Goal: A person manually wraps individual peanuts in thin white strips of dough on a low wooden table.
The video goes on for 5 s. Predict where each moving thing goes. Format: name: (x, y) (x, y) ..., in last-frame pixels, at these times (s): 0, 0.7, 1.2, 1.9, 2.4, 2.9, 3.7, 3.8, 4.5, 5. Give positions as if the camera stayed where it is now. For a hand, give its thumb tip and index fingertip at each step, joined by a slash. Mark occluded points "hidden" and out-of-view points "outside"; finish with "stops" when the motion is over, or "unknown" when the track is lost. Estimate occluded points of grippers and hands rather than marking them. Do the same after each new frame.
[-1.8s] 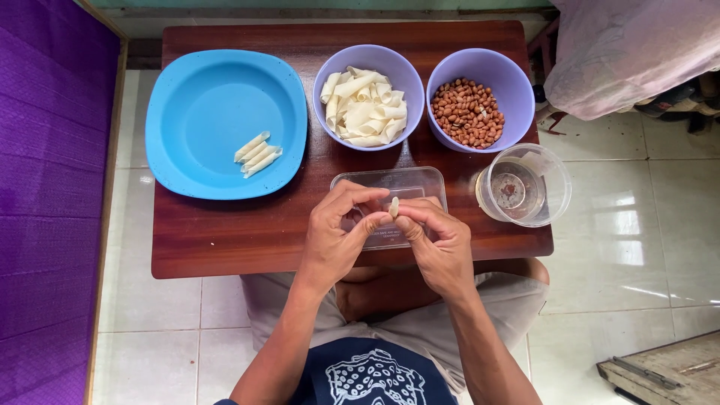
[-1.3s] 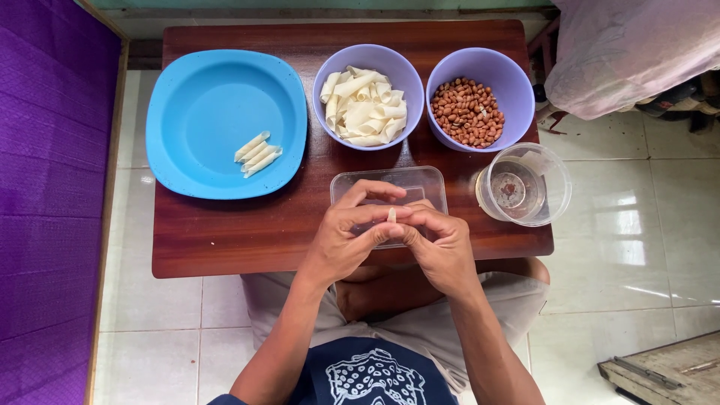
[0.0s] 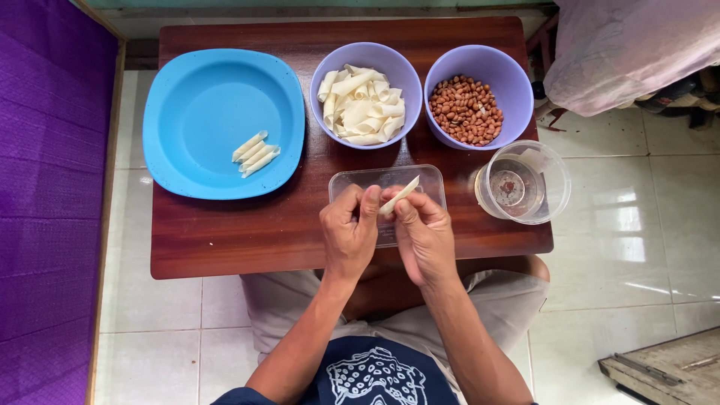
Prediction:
rolled white dough stick: (399, 196) (382, 202) (270, 179) (241, 152) (240, 151) (249, 155) stops
thin white dough sheet: hidden hidden hidden hidden hidden hidden hidden hidden (378, 116) (380, 101)
left hand: (375, 185)/(374, 220) (394, 209)/(392, 202) (250, 175)/(247, 161) (230, 155)/(231, 148) (229, 152)/(231, 149) (228, 145)/(229, 136) (448, 118)/(456, 114) (418, 102)/(427, 96) (355, 75)/(366, 57) (388, 107)/(385, 91)
right hand: (399, 203)/(392, 196) (385, 215)/(383, 212) (290, 173)/(295, 177) (261, 137)/(248, 142) (255, 134)/(248, 141) (252, 124)/(248, 130) (467, 132)/(462, 117) (475, 120)/(466, 108) (381, 127)/(386, 123) (402, 107)/(399, 74)

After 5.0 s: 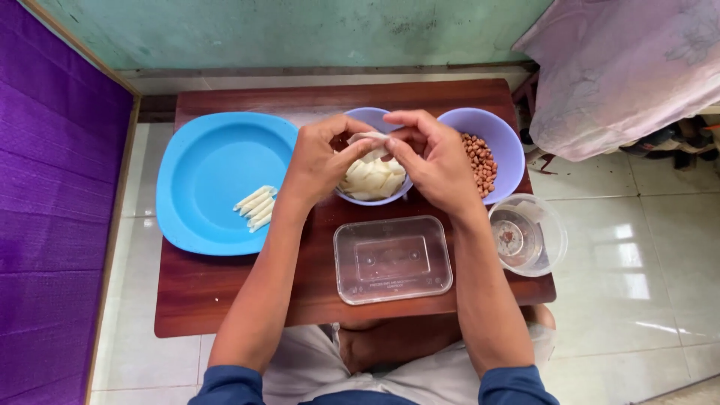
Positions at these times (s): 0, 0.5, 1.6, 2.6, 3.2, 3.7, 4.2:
thin white dough sheet: (370, 139) (376, 149) (386, 148) (379, 160) (380, 159) (378, 151) (379, 148)
left hand: (378, 144)/(375, 131) (368, 135)/(369, 145) (384, 147)/(377, 153) (369, 140)/(370, 162) (371, 147)/(369, 174) (377, 143)/(360, 185) (352, 135)/(372, 117)
right hand: (390, 144)/(386, 116) (389, 145)/(390, 147) (403, 142)/(399, 124) (394, 145)/(385, 141) (397, 141)/(389, 142) (390, 139)/(383, 138) (386, 150)/(384, 162)

